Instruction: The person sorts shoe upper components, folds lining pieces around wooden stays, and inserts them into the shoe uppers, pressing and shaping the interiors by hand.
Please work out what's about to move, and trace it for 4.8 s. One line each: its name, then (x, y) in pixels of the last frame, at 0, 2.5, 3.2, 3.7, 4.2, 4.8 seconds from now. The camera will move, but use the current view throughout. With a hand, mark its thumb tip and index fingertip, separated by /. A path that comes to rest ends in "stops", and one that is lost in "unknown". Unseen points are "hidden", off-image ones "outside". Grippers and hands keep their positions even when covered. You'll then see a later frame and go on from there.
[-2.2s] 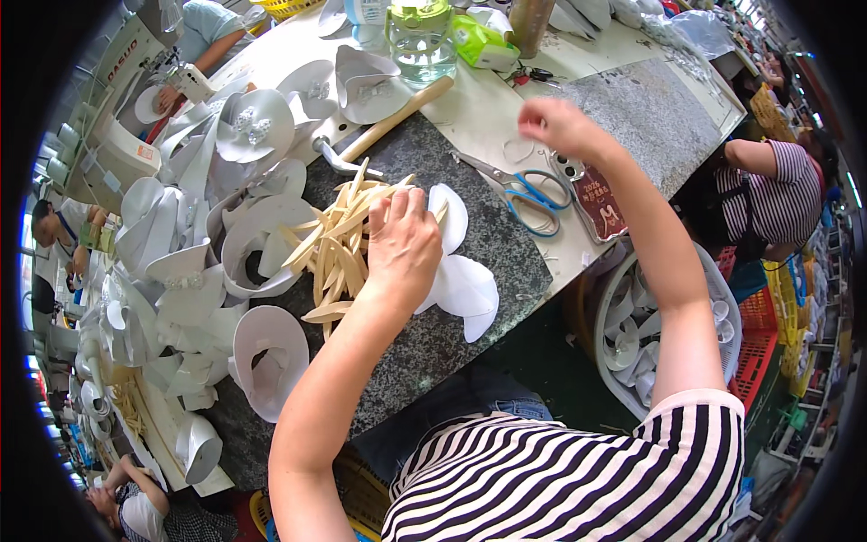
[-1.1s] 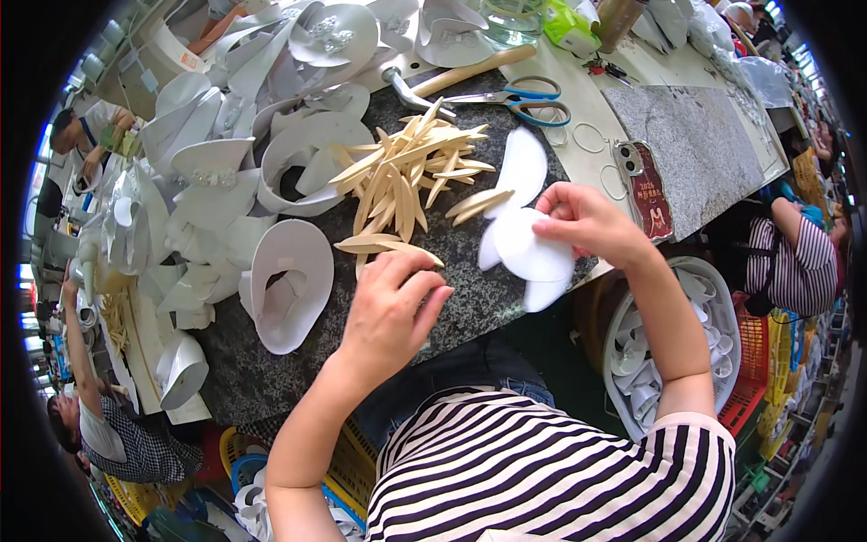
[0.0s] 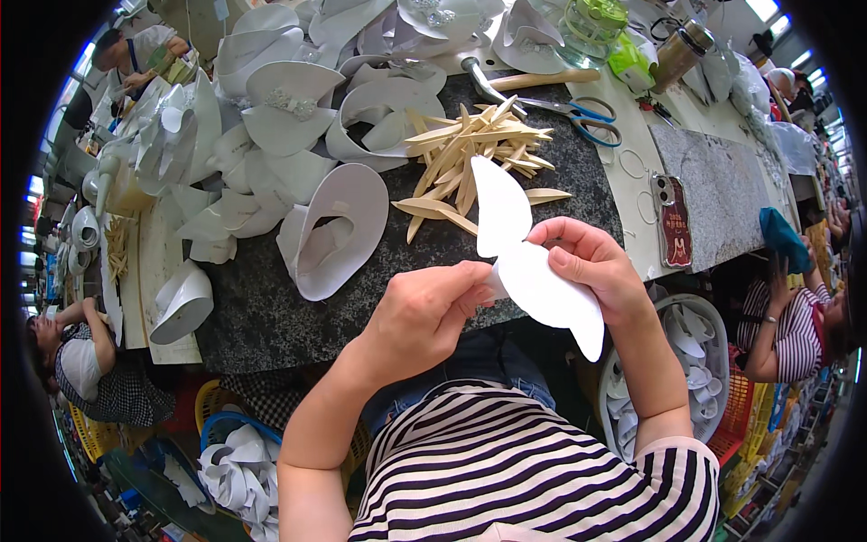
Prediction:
white crescent lining piece: (499, 206) (686, 184) (544, 233) (481, 237) (454, 255) (482, 318)
white crescent lining piece: (553, 294) (647, 251) (602, 278) (570, 296) hidden hidden
stack of white lining pieces: (500, 279) (567, 249) (561, 273) (544, 256) (556, 256) (567, 260)
left hand: (483, 291)/(489, 280) (554, 266)/(520, 291) (532, 218)/(534, 231) (462, 220)/(468, 231) (445, 243)/(446, 245) (487, 338)/(471, 274)
right hand: (550, 254)/(528, 239) (666, 239)/(657, 232) (579, 271)/(584, 252) (567, 238)/(571, 229) (571, 313)/(567, 287) (498, 372)/(506, 357)

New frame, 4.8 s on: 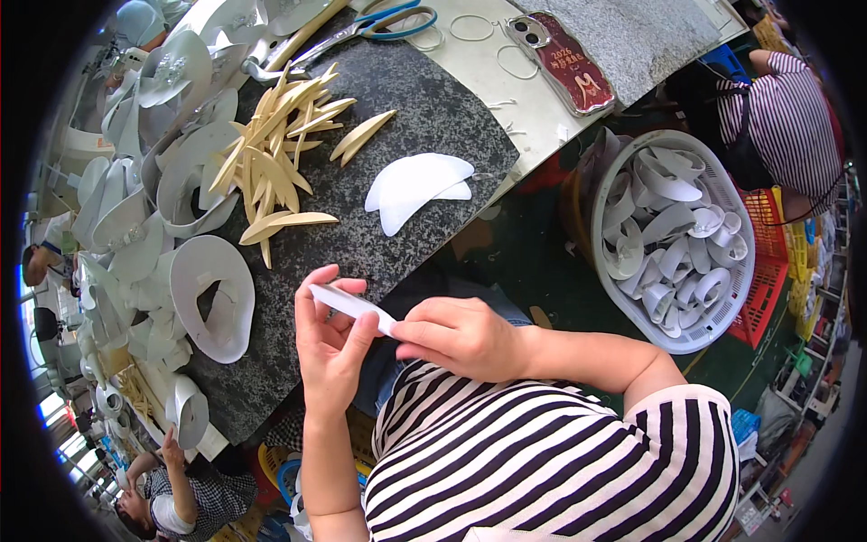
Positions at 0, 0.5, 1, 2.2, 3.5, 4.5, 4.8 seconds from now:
white crescent lining piece: (352, 306) (356, 344) (351, 239) hidden (535, 136) (371, 351) (378, 396)
left hand: (379, 318)/(331, 263) (357, 368)/(354, 293) (382, 299)/(337, 198) (472, 128)/(478, 114) (521, 142)/(566, 115) (385, 347)/(392, 318) (326, 350)/(354, 358)
right hand: (410, 348)/(404, 331) (414, 385)/(409, 379) (363, 238)/(363, 237) (486, 234)/(486, 232) (619, 187)/(603, 155) (357, 323)/(353, 305) (361, 362)/(354, 360)

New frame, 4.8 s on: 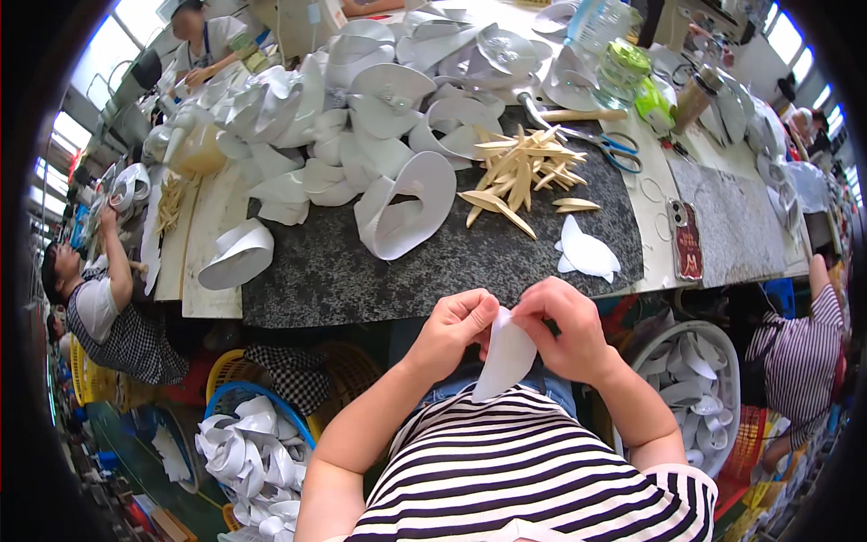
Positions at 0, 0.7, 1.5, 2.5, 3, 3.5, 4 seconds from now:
white crescent lining piece: (504, 355) (403, 288) (356, 213) (403, 273) (413, 279) stops
white crescent lining piece: hidden (574, 309) (554, 229) (586, 228) stops
white shoe upper: (405, 205) (405, 205) (405, 205) (405, 205) (404, 243) stops
left hand: (491, 301)/(495, 322) (371, 262)/(384, 276) (365, 236)/(348, 207) (377, 279)/(391, 273) (391, 273)/(390, 283) (395, 276)/(391, 283) (394, 288)/(390, 281)
right hand: (521, 321)/(524, 315) (606, 248)/(609, 246) (558, 225)/(552, 220) (427, 250)/(426, 256) (434, 258)/(444, 253) (435, 262)/(449, 256) (446, 276)/(438, 256)

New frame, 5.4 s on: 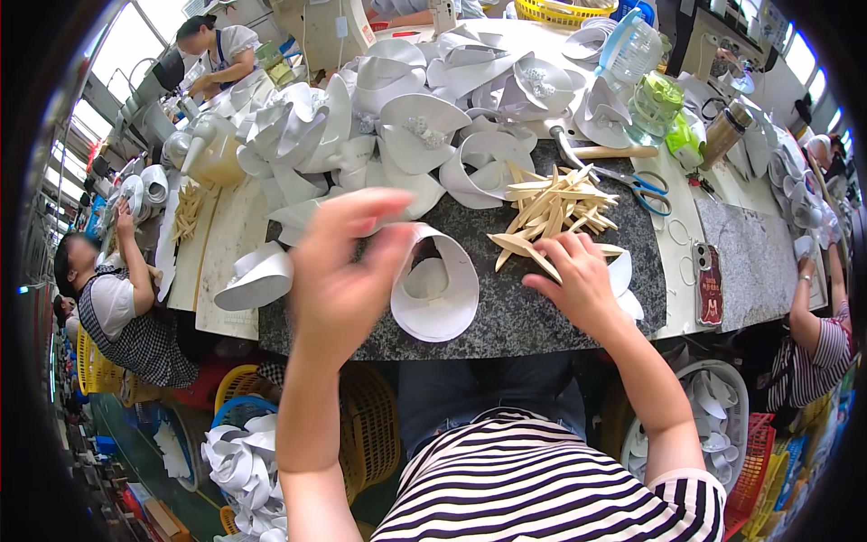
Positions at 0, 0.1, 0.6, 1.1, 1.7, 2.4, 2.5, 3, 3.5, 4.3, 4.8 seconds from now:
white shoe upper: (433, 282) (428, 284) (445, 239) (452, 248) (491, 302) (434, 288) (430, 302) (457, 312) (430, 270) (406, 302) (412, 308)
single wooden stay: (540, 260) (531, 253) (511, 299) (501, 307) (512, 306) (525, 304) (521, 310) (525, 326) (516, 302) hidden hidden
left hand: (415, 239)/(393, 200) (413, 250)/(413, 201) (416, 278)/(421, 249) (429, 280)/(429, 270) (404, 283)/(402, 245) (456, 312)/(458, 289) (452, 316)/(450, 296) (461, 309)/(463, 293) (445, 313)/(455, 303) (426, 332)/(438, 317) (440, 350)/(454, 324)
right hand: (533, 277)/(542, 249) (528, 265)/(532, 247) (501, 281)/(491, 278) (486, 278)/(488, 272) (503, 267)/(507, 260) (494, 291)/(500, 285) (489, 299)/(494, 290) (497, 311)/(506, 311) (505, 268)/(506, 281) (569, 448)/(564, 440) (561, 444)/(567, 435)

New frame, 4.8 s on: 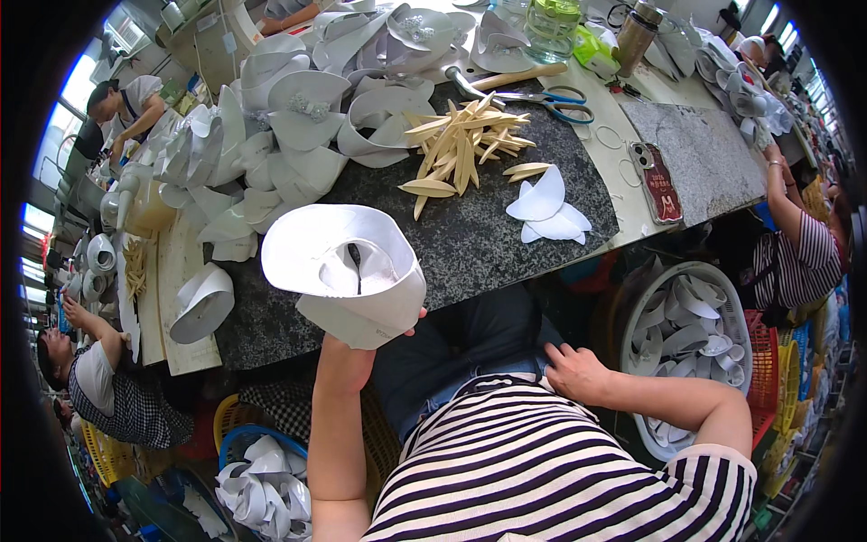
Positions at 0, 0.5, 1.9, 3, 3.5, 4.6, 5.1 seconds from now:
white shoe upper: (345, 274) (347, 280) (359, 272) (381, 265) (374, 270) stops
crumpled white tissue: hidden hidden hidden (483, 482) hidden (406, 451) hidden
left hand: (380, 307)/(392, 279) (382, 311)/(389, 283) (390, 291)/(403, 272) (410, 304)/(421, 286) (397, 292)/(412, 265) (407, 224)/(420, 211) (409, 245)/(423, 230)
right hand: (553, 384)/(557, 373) (566, 381)/(562, 375) outside outside/(753, 528) unknown

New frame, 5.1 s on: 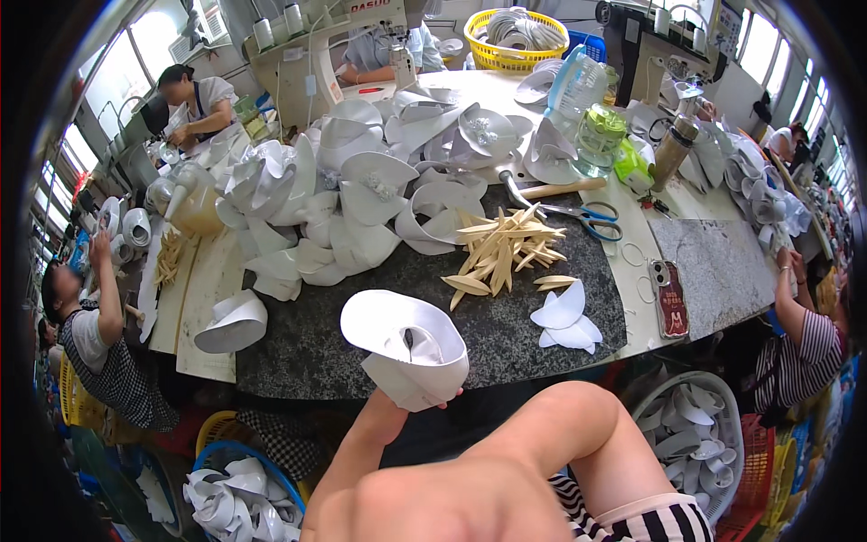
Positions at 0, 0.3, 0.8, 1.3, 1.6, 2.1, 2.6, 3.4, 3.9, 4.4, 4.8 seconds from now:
white shoe upper: (406, 348) (399, 346) (407, 344) (406, 341) (406, 337) (381, 345) (367, 356) (357, 377) (397, 365) (447, 458) (407, 309)
single wooden stay: hidden hidden hidden hidden hidden hidden hidden hidden hidden (447, 368) (438, 330)
crumpled white tissue: hidden hidden hidden outside (415, 528) (564, 456) hidden hidden hidden hidden hidden
left hand: (442, 331)/(455, 319) (417, 366)/(434, 352) (424, 375)/(440, 365) (425, 378)/(439, 362) (429, 373)/(444, 359) (403, 377)/(416, 363) (394, 384)/(409, 365) (387, 408)/(400, 381) (407, 399)/(407, 383) (430, 405)/(449, 392) (396, 333)/(403, 330)

